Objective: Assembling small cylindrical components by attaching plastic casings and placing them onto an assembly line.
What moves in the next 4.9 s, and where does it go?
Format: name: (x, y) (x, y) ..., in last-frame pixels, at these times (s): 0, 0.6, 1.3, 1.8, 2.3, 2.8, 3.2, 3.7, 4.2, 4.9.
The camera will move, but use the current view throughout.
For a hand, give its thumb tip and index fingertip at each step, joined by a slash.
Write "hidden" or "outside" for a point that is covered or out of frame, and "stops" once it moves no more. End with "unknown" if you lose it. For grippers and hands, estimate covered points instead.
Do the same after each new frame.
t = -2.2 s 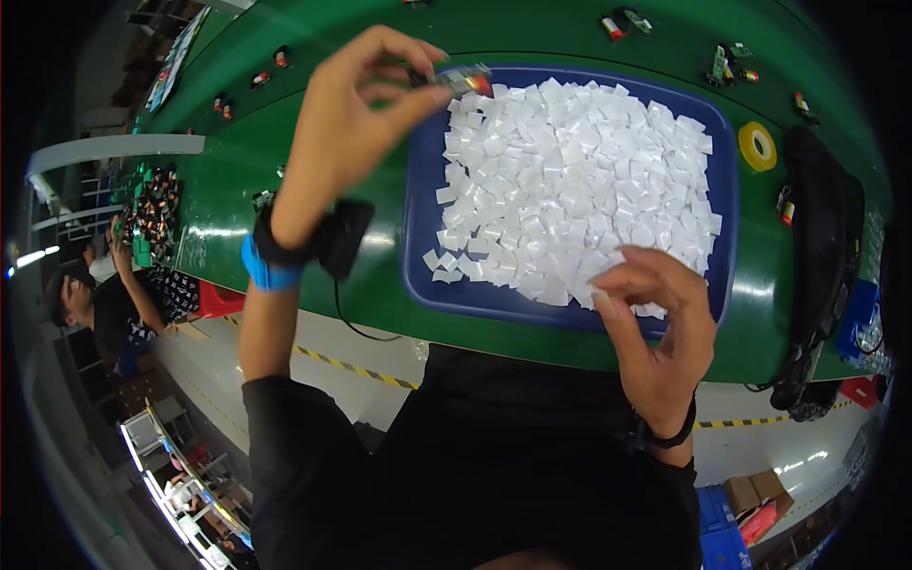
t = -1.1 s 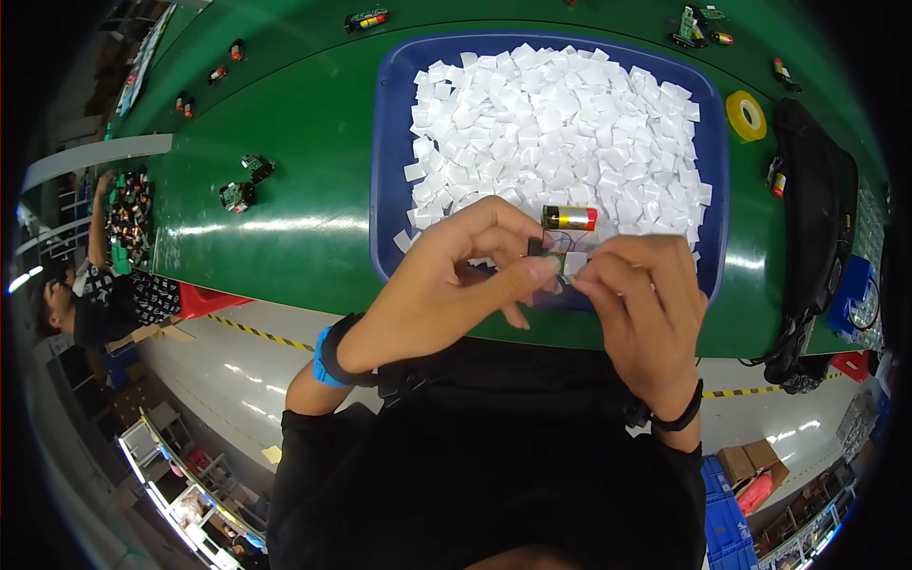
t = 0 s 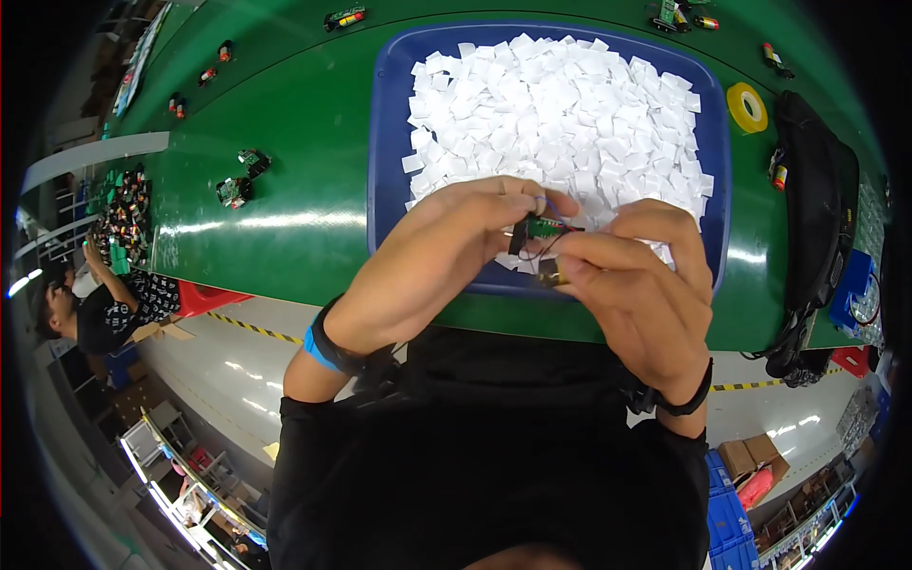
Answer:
battery and circuit board module: (547, 248) (537, 255) (577, 273) (573, 198) outside stops
battery and circuit board module: (345, 19) (345, 19) (345, 19) (345, 19) (345, 19) (250, 28) (215, 45) (565, 218) (571, 263) (565, 282)
left hand: (513, 219)/(555, 204) (526, 290)/(537, 229) (560, 291)/(576, 247) (561, 209)/(554, 164) (299, 5)/(275, 7) (293, 50)/(281, 41) (288, 52)/(284, 37) (480, 214)/(525, 199) (517, 259)/(545, 240) (562, 325)/(568, 265)
right hand: (565, 275)/(577, 270) (563, 267)/(571, 263) (582, 298)/(611, 270) (600, 277)/(625, 219) (617, 326)/(638, 279) (538, 319)/(547, 290) (525, 350)/(535, 326) (578, 274)/(605, 182) (583, 308)/(612, 266) (584, 310)/(618, 295)

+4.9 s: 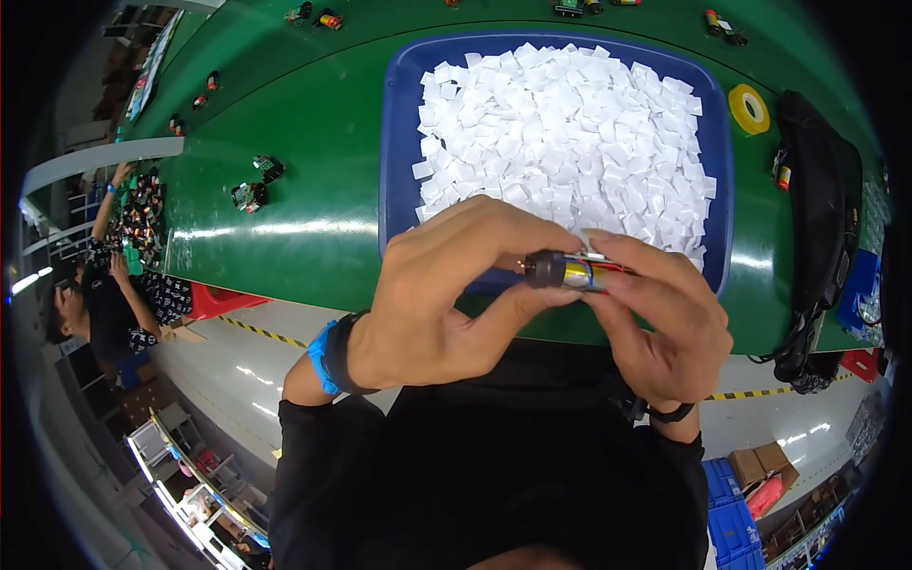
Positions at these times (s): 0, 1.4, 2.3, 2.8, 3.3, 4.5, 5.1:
battery and circuit board module: (567, 271) (571, 272) (580, 242) (574, 227) (577, 262) (562, 272) (566, 273)
left hand: (559, 299)/(563, 243) (572, 291)/(593, 252) (553, 197)/(572, 252) (533, 185)/(553, 252) (547, 206)/(555, 304) (503, 218)/(491, 333) (526, 218)/(540, 302)
right hand: (580, 289)/(607, 267) (594, 294)/(612, 260) (583, 271)/(592, 227) (573, 276)/(581, 256) (586, 298)/(585, 250) (588, 289)/(546, 255) (579, 300)/(567, 258)

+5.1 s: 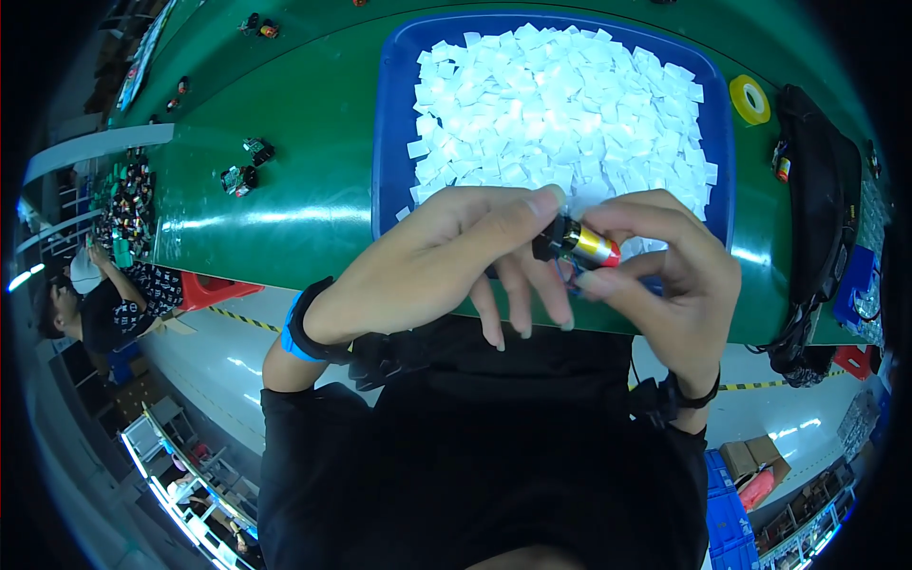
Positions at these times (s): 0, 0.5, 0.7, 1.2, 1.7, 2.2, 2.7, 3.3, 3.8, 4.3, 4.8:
battery and circuit board module: (577, 244) (579, 243) (588, 233) (591, 218) (588, 207) (580, 227) (545, 233) (519, 241) (521, 230) (594, 199) (620, 211)
left hand: (547, 164)/(554, 270) (568, 267)/(574, 227) (582, 249)/(596, 218) (579, 245)/(584, 206) (552, 226)/(551, 159) (528, 227)/(545, 190) (512, 250)/(538, 201) (506, 266)/(526, 221) (523, 265)/(538, 211) (578, 236)/(581, 166) (606, 250)/(605, 177)
right hand: (602, 265)/(588, 218) (592, 281)/(606, 231) (601, 282)/(625, 236) (620, 232)/(629, 193) (623, 210)/(635, 192) (608, 225)/(618, 200) (582, 256)/(578, 225) (555, 266)/(540, 238) (556, 264)/(546, 232) (594, 236)/(639, 186) (630, 244)/(669, 188)

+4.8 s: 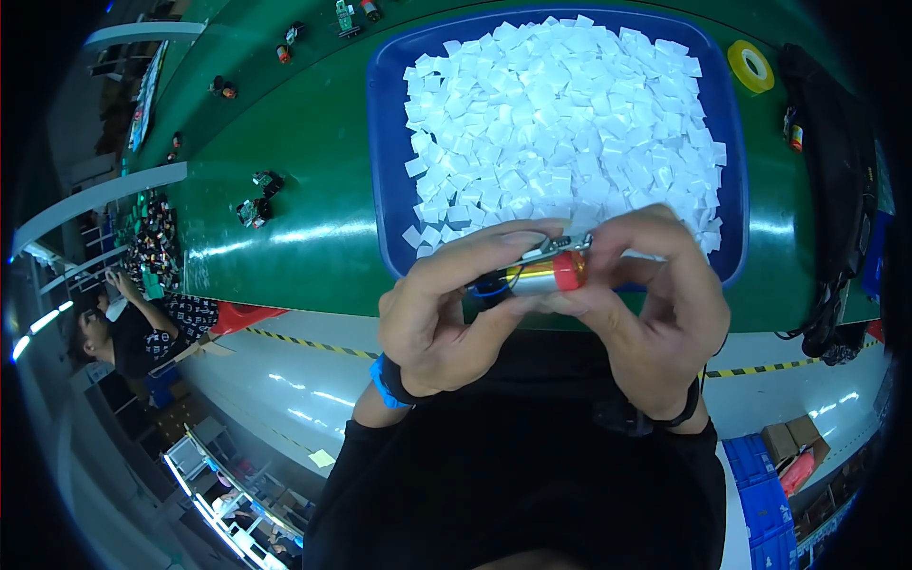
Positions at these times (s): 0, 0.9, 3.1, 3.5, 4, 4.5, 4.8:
battery and circuit board module: (536, 271) (531, 293) (241, 35) stops
battery and circuit board module: (289, 43) (289, 43) (392, 92) (448, 91) (437, 78) (425, 116) (413, 104)
left hand: (541, 301)/(516, 234) (523, 310)/(516, 256) (361, 141)/(337, 96) (412, 111)/(440, 99) (414, 100)/(418, 87) (401, 110)/(426, 124) (395, 97)/(425, 91)
right hand: (552, 304)/(604, 229) (529, 305)/(530, 274) (443, 125)/(406, 86) (487, 116)/(467, 93) (535, 58)/(532, 15) (455, 137)/(452, 96) (443, 140)/(450, 112)

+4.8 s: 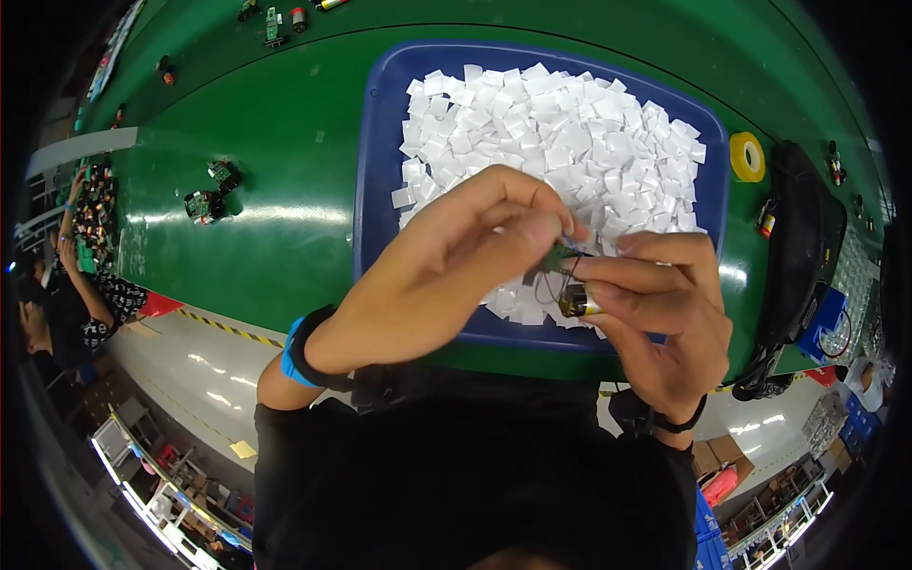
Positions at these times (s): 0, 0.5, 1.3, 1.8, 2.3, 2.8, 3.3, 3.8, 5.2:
battery and circuit board module: (573, 279) (545, 283) (596, 284) (631, 275) hidden outside outside stops
battery and circuit board module: outside outside outside outside outside outside outside (389, 98) (528, 282)
left hand: (540, 245)/(568, 240) (529, 325)/(547, 259) (564, 297)/(596, 256) (594, 288)/(622, 217) (784, 301)/(706, 271) (662, 52)/(613, 48) outside (336, 139)/(309, 78) (478, 342)/(493, 303)
right hand: (571, 311)/(608, 305) (569, 298)/(589, 291) (590, 306)/(606, 278) (599, 339)/(630, 276) (687, 274)/(748, 212) (661, 211)/(709, 105) (719, 320)/(760, 262) (581, 394)/(638, 351) (643, 290)/(685, 248)

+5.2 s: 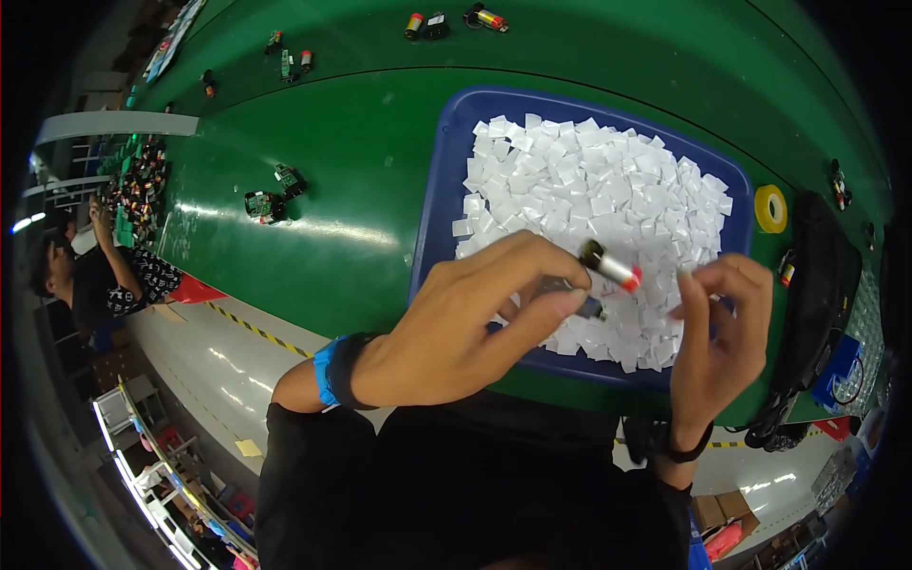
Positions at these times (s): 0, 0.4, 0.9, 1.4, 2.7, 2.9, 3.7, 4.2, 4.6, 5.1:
battery and circuit board module: (593, 279) (612, 305) (609, 309) (611, 320) (611, 318) (625, 321) (524, 35) (486, 18) stops
battery and circuit board module: (294, 64) (294, 64) (294, 64) (294, 64) (294, 64) (294, 64) (294, 64) (263, 54) (284, 75) (345, 135)
battery and circuit board module: (426, 27) (426, 27) (426, 27) (426, 27) (426, 27) (426, 27) (426, 27) (426, 27) (328, 31) (411, 125)
left hand: (566, 307)/(576, 285) (560, 329)/(569, 308) (562, 319)/(579, 298) (603, 283)/(621, 290) (637, 332)/(657, 284) (642, 330)/(672, 288) (534, 33)/(503, 27) (278, 35)/(268, 43) (322, 32)/(307, 41) (384, 131)/(371, 102)
right hand: (662, 290)/(687, 263) (598, 330)/(616, 291) (596, 335)/(618, 313) (616, 336)/(638, 324) (660, 335)/(689, 303) (672, 329)/(696, 298) (609, 382)/(646, 302) (675, 307)/(691, 256) (643, 339)/(653, 296) (630, 383)/(644, 347)

